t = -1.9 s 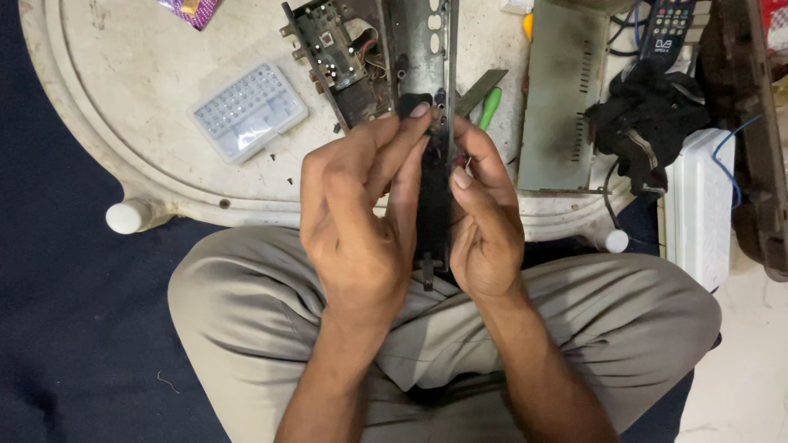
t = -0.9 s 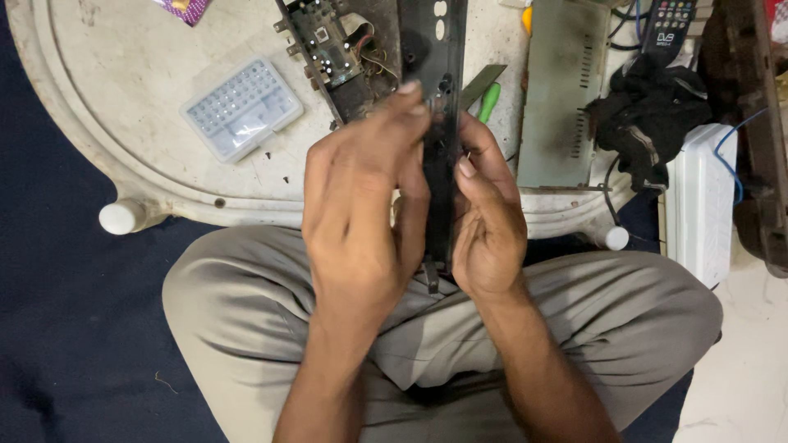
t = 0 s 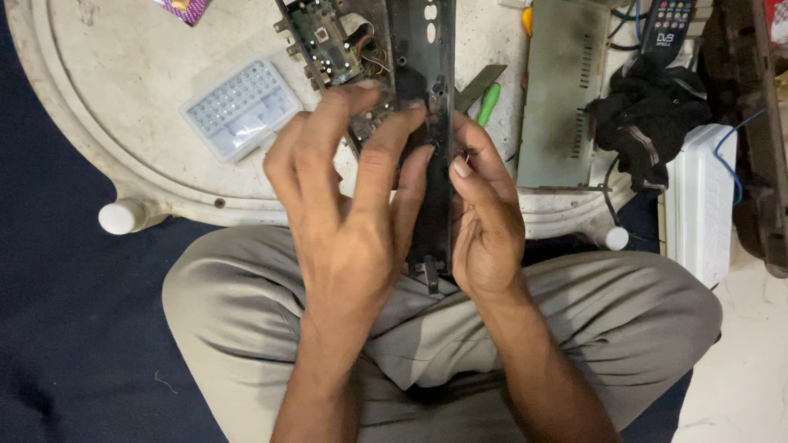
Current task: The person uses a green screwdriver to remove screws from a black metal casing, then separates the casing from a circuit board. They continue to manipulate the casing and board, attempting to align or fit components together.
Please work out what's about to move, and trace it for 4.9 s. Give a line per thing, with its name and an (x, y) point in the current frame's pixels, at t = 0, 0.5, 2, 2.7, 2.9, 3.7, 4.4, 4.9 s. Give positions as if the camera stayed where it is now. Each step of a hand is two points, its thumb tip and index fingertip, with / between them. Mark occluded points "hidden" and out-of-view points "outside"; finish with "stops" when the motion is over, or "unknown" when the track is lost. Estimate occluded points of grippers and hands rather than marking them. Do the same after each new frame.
left hand: (423, 152)/(409, 113) (434, 152)/(422, 110) (429, 143)/(422, 114) (415, 128)/(409, 111) (420, 135)/(413, 115) (446, 139)/(429, 122) (431, 152)/(425, 128) (405, 157)/(414, 125)

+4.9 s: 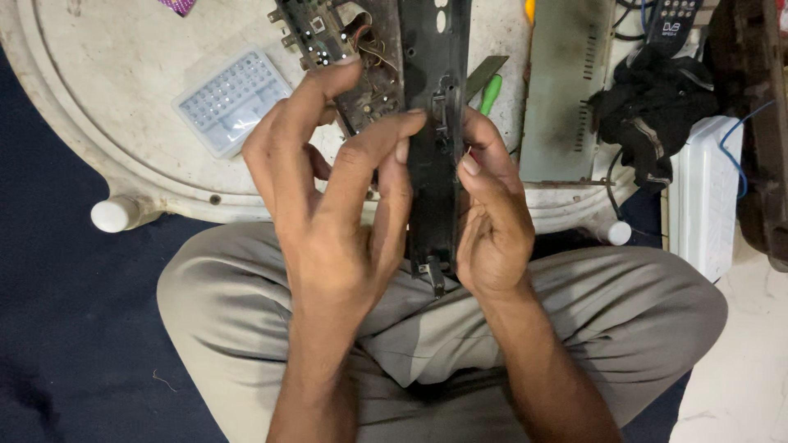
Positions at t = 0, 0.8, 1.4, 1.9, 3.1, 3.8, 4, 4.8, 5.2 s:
long black plastic front panel: (436, 126) (463, 128) (504, 117) (504, 111) (415, 134) (413, 130) (414, 127) (412, 119) (412, 121)
left hand: (401, 152)/(409, 119) (379, 156)/(379, 126) (364, 195)/(354, 187) (360, 185)/(348, 190) (408, 142)/(385, 109) (402, 146)/(375, 110) (401, 145)/(372, 105) (397, 148)/(390, 115) (396, 140)/(379, 120)
right hand: (475, 166)/(449, 111) (500, 156)/(472, 102) (539, 136)/(509, 93) (534, 134)/(506, 92) (447, 160)/(430, 115) stops

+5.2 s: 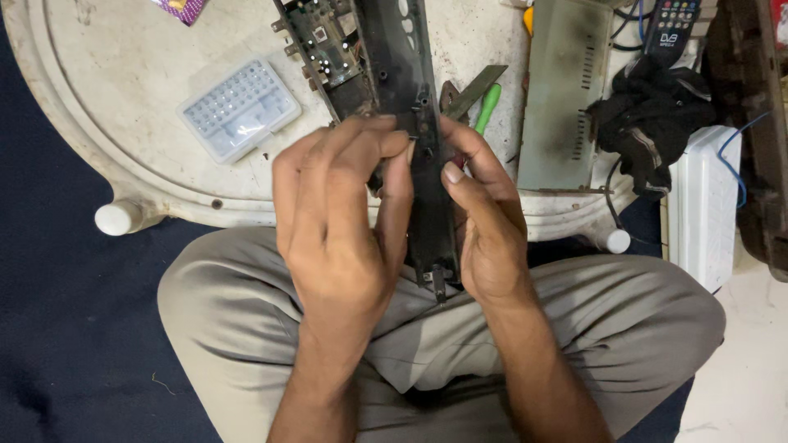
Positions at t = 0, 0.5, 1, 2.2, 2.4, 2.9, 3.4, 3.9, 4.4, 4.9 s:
left hand: (402, 153)/(386, 133) (425, 150)/(416, 131) (412, 171)/(416, 123) (402, 155)/(399, 133) (400, 157)/(403, 135) (400, 145)/(360, 137) (403, 138)/(365, 132) (414, 158)/(385, 151) (411, 166)/(385, 162) (405, 140)/(352, 138)

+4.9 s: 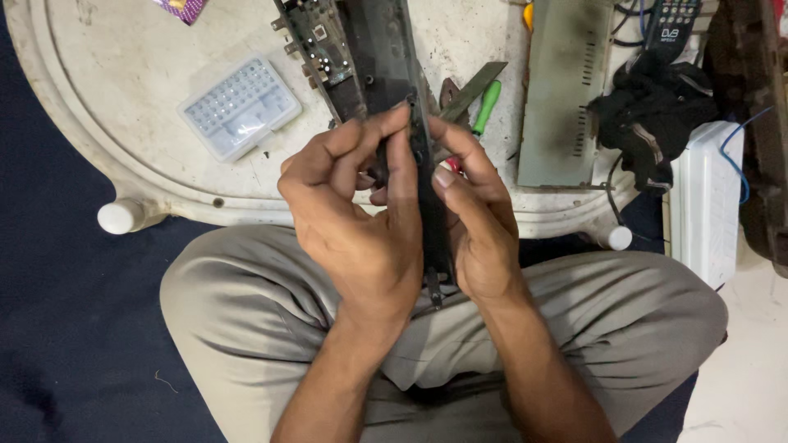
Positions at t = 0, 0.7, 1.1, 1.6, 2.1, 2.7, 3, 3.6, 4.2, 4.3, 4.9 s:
left hand: (401, 138)/(347, 137) (392, 139)/(348, 126) (408, 149)/(403, 126) (390, 153)/(389, 119) (395, 160)/(383, 129) (402, 153)/(385, 153) (401, 152)/(389, 144) (390, 151)/(378, 153) (392, 154)/(385, 150) (395, 156)/(385, 153) (417, 148)/(399, 145)
right hand: (444, 178)/(427, 126) (457, 170)/(443, 108) (462, 166)/(442, 110) (450, 173)/(437, 112) (446, 171)/(435, 115) (443, 173)/(430, 118) (445, 172)/(430, 120) (439, 175)/(428, 122) (440, 172)/(425, 123) (444, 172)/(428, 122) (446, 171)/(431, 120)

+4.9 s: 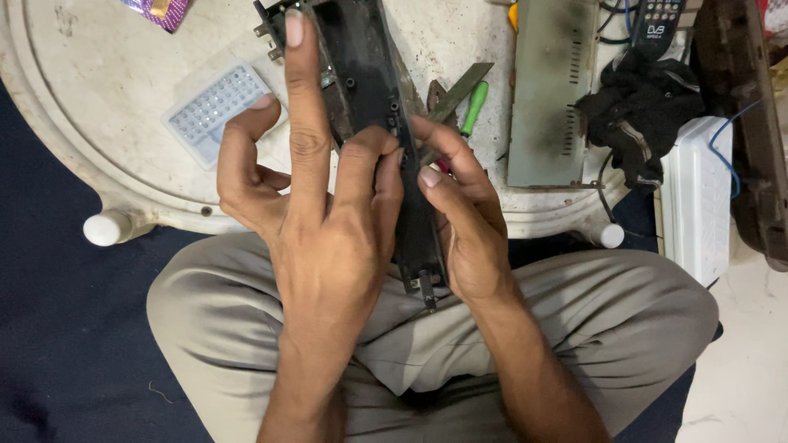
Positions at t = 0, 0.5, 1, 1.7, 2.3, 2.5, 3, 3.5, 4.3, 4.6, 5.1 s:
long black plastic front panel: (389, 128) (394, 130) (393, 132) (393, 136) (404, 133) (416, 128) (447, 126) (455, 122) (447, 129) (444, 132) (434, 132)
open metal chassis with circuit boards: (324, 71) (324, 71) (324, 71) (324, 71) (324, 71) (324, 71) (324, 71) (336, 90) (339, 67) stops
small black plastic piece: hidden hidden hidden hidden hidden hidden hidden (313, 131) (313, 131) (334, 138) (380, 154)
left hand: (398, 151)/(379, 149) (394, 146)/(387, 138) (401, 152)/(391, 135) (404, 153)/(378, 133) (386, 160)/(384, 141) (375, 169)/(371, 140) (324, 156)/(318, 129) (354, 169)/(328, 167) (306, 156)/(301, 142) (315, 139)/(310, 123) (369, 168)/(366, 138)
right hand: (430, 174)/(415, 122) (431, 173)/(413, 121) (431, 173)/(415, 121) (434, 175)/(418, 123) (443, 167)/(423, 119) (448, 157)/(430, 106) (481, 144)/(458, 95) (485, 146)/(463, 102) (477, 145)/(454, 109) (472, 147)/(450, 112) (465, 153)/(439, 111)

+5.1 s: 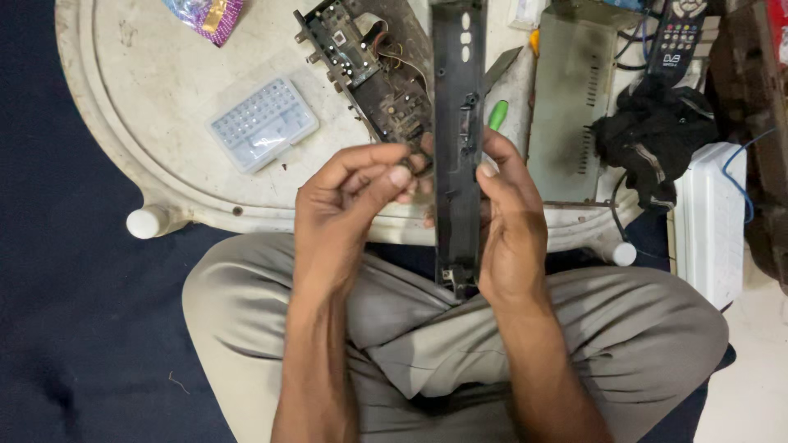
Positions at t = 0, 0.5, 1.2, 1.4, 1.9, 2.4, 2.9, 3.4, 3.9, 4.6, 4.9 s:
long black plastic front panel: (458, 145) (448, 144) (444, 145) (435, 144) (430, 148) (430, 146) (426, 140) (420, 136) (431, 143) (423, 144) (423, 145)
small black plastic piece: (408, 164) (426, 180) (438, 145) (437, 139) (440, 142) hidden hidden hidden hidden hidden hidden
left hand: (396, 176)/(394, 149) (413, 188)/(414, 166) (427, 166)/(420, 138) (429, 167)/(419, 138) (436, 162)/(425, 136) (428, 159)/(419, 141) (424, 156)/(411, 142) (420, 151)/(409, 139) (409, 156)/(405, 122) (433, 161)/(414, 125) (426, 158)/(416, 130)
right hand: (487, 165)/(463, 126) (484, 172)/(456, 132) (478, 178)/(458, 134) (470, 184)/(451, 135) (466, 185)/(447, 136) (466, 186)/(449, 137) (458, 186)/(447, 130) (454, 188)/(443, 134) (468, 185)/(454, 125) (460, 185)/(446, 128) (458, 187)/(444, 130)

